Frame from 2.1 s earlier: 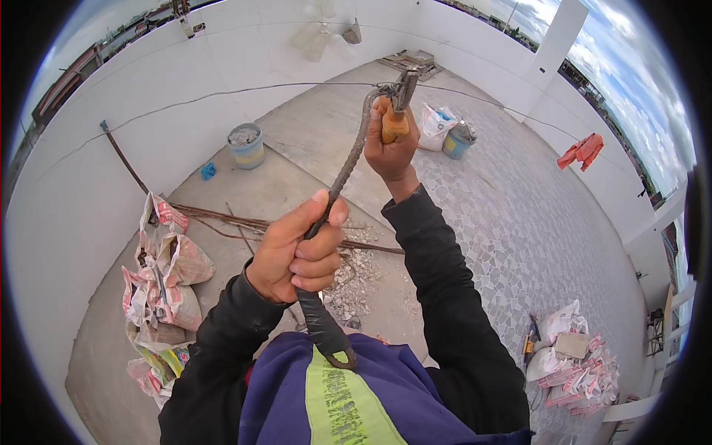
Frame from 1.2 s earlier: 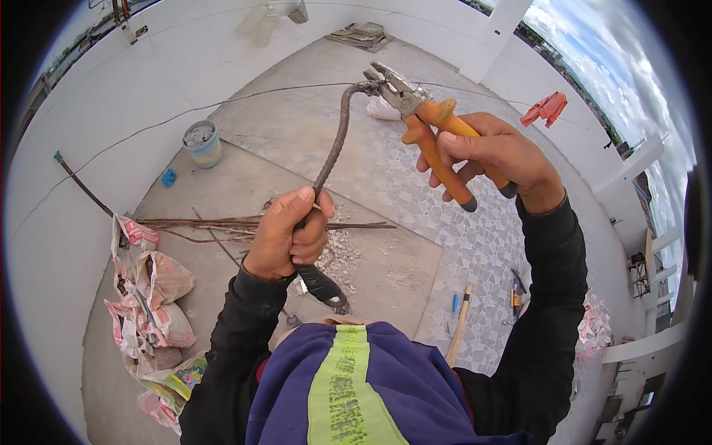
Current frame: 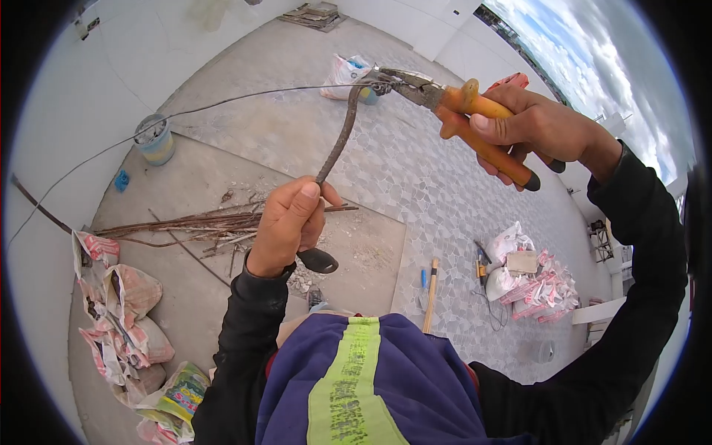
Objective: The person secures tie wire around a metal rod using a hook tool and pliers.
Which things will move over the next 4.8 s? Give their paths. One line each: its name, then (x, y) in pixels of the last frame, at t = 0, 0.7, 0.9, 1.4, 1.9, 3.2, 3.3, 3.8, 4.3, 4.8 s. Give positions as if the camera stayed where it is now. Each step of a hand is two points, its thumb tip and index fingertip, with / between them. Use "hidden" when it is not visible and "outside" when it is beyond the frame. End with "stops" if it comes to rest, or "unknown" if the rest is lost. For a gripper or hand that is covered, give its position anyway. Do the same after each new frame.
bent rebar hook tool with black taped handle: (320, 180) (319, 186) (321, 186) (369, 216) (326, 221) (36, 181) (67, 214) (99, 150) (292, 373) (314, 406)
orange-handled pliers: (461, 111) (435, 117) (428, 119) (366, 84) (372, 174) (370, 288) (380, 289) (414, 316) (373, 364) (314, 402)
long thin wire with twisted knot: (376, 85) (356, 74) (355, 73) (370, 37) (360, 105) (518, 88) (486, 104) (370, 41) (380, 44) (389, 48)
left hand: (311, 184)/(333, 204) (310, 187)/(334, 207) (310, 188)/(336, 209) (340, 198)/(383, 226) (309, 219)/(335, 235) unknown
right hand: (465, 121)/(463, 137) (452, 130)/(421, 135) (431, 144)/(410, 145) (336, 96)/(339, 78) (364, 184)/(359, 166) (367, 299)/(361, 295) (379, 300)/(375, 296) (412, 327)/(413, 323) (369, 374)/(371, 363) (335, 419)/(319, 407)

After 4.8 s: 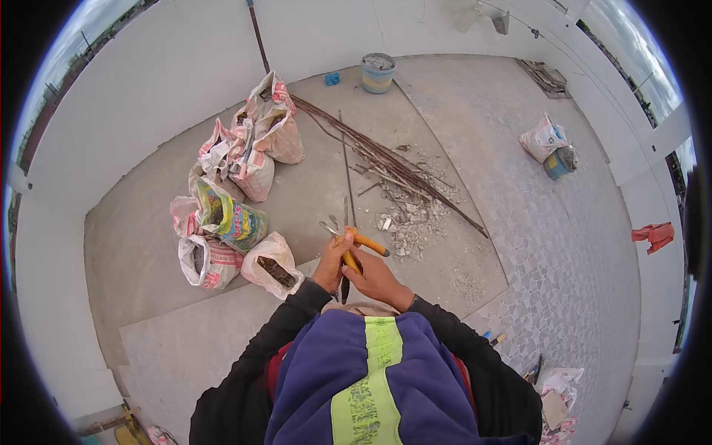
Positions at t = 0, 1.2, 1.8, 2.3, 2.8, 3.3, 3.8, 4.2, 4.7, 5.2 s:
bent rebar hook tool with black taped handle: (345, 250) (324, 314) (181, 391) (164, 440) outside (156, 417) outside outside outside hidden
orange-handled pliers: (352, 243) (275, 361) (206, 427) outside outside outside outside outside outside hidden
left hand: (346, 234)/(355, 233) (257, 348)/(264, 343) (190, 425)/(198, 420) (315, 434)/(319, 431) (272, 406)/(277, 404) outside outside outside outside unknown
right hand: (348, 268)/(350, 249) (305, 341)/(305, 335) (202, 410)/(204, 405) outside/(183, 444) outside (163, 422)/(164, 421) outside outside outside unknown

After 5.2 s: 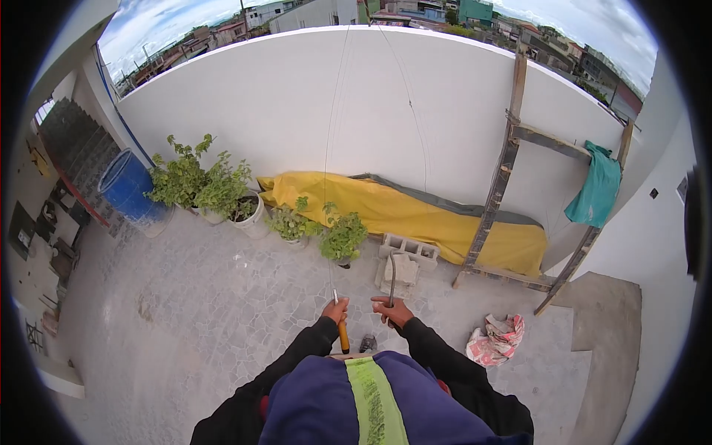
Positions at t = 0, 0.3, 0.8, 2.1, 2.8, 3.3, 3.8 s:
bent rebar hook tool with black taped handle: (390, 300) (385, 270) (343, 372) (218, 359) outside outside hidden
orange-handled pliers: (340, 323) (371, 288) (322, 362) (213, 345) outside outside hidden
thin tie wire with kinked end: (411, 105) (411, 105) (411, 105) (446, 284) outside hidden hidden
left hand: (346, 298)/(346, 300) (379, 259)/(377, 264) (350, 27)/(346, 22) (435, 287)/(445, 295) outside unknown
right hand: (376, 307)/(375, 305) (365, 281)/(367, 276) (331, 351)/(334, 359) (222, 347)/(219, 348) outside outside unknown

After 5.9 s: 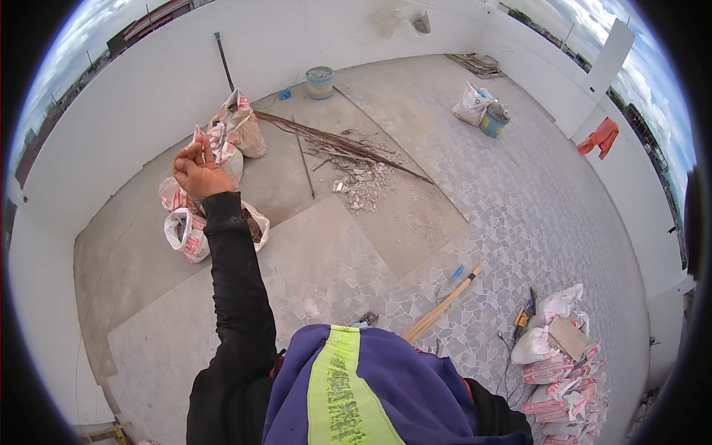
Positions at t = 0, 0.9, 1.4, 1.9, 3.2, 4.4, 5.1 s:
bent rebar hook tool with black taped handle: hidden (412, 24) outside (376, 10) (273, 185) (257, 152) (320, 201)
orange-handled pliers: hidden (400, 34) (370, 2) (367, 19) (279, 200) (274, 203) (189, 203)
long thin wire with twisted knot: hidden outside outside (353, 4) hidden hidden hidden
thin tie wire with kinked end: (191, 158) (240, 40) (231, 46) (241, 42) (231, 218) (239, 222) (143, 211)
left hand: (175, 160)/(184, 153) (222, 51)/(223, 40) (222, 53)/(218, 44) (230, 45)/(227, 36) (233, 202)/(240, 196) (234, 224)/(245, 212) (144, 208)/(158, 207)
right hand: (415, 366)/(419, 364) (392, 36)/(394, 27) outside (361, 14)/(360, 7) (272, 195)/(266, 199) (258, 156)/(256, 159) (315, 188)/(311, 201)

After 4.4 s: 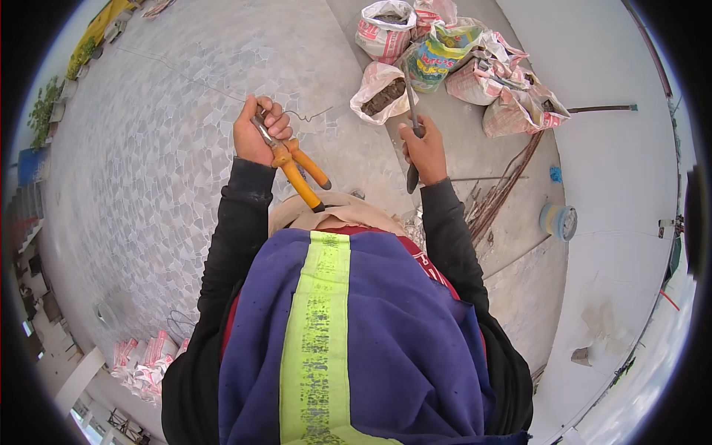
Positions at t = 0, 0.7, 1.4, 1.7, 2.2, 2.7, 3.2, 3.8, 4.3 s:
bent rebar hook tool with black taped handle: (416, 125) (203, 251) hidden hidden hidden hidden hidden hidden hidden
orange-handled pliers: (286, 156) (245, 23) (289, 72) (350, 134) (388, 146) (395, 152) (419, 132) (406, 149) (423, 196)
thin tie wire with kinked end: (250, 103) outside (224, 27) (232, 48) (276, 80) (290, 93) (284, 89) (279, 75) (364, 93)
left hand: (250, 95)/(266, 110) outside (226, 18)/(242, 34) (227, 38)/(261, 35) (270, 71)/(303, 75) (279, 85)/(313, 92) (277, 82)/(306, 98) (282, 67)/(306, 70) (370, 84)/(392, 81)
right hand: (404, 127)/(405, 122) (226, 245)/(219, 233) (306, 115)/(326, 88) (354, 169)/(336, 139) (382, 179)/(380, 160) (398, 175)/(392, 161) (430, 151)/(425, 137) (421, 176)/(409, 162) (426, 240)/(428, 229)

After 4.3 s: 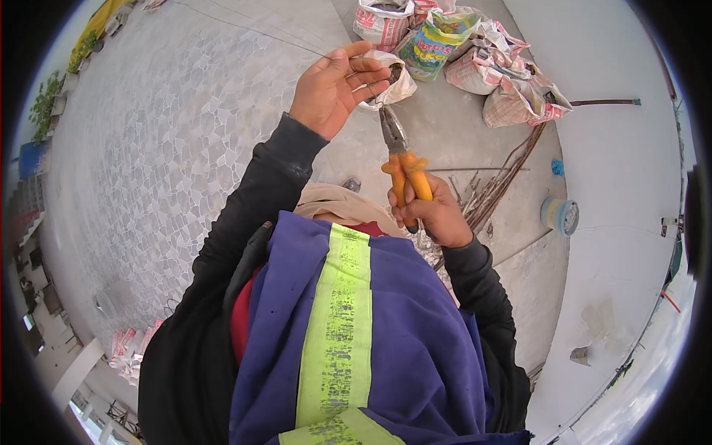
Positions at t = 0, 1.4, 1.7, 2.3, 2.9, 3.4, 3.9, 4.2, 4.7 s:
orange-handled pliers: (404, 166) (429, 139) (428, 130) (401, 159) (349, 145) (339, 235) (367, 230) (377, 245) (363, 263)
thin tie wire with kinked end: (337, 59) (340, 48) (346, 42) (334, 55) (240, 99) (266, 271) (296, 224) (283, 233) (281, 249)
left hand: (344, 50)/(369, 49) (352, 45)/(362, 42) (356, 39)/(368, 36) (341, 52)/(366, 54) (234, 124)/(276, 120) (257, 295)/(289, 281) (296, 230)/(317, 223) (287, 231)/(301, 224) (283, 237)/(290, 227)
right hand: (408, 213)/(410, 201) (430, 171)/(431, 148) (434, 167)/(431, 145) (412, 206)/(413, 196) (373, 172)/(346, 166) (383, 238)/(375, 239) (410, 252)/(402, 244) (413, 269)/(390, 263) (397, 280)/(380, 276)

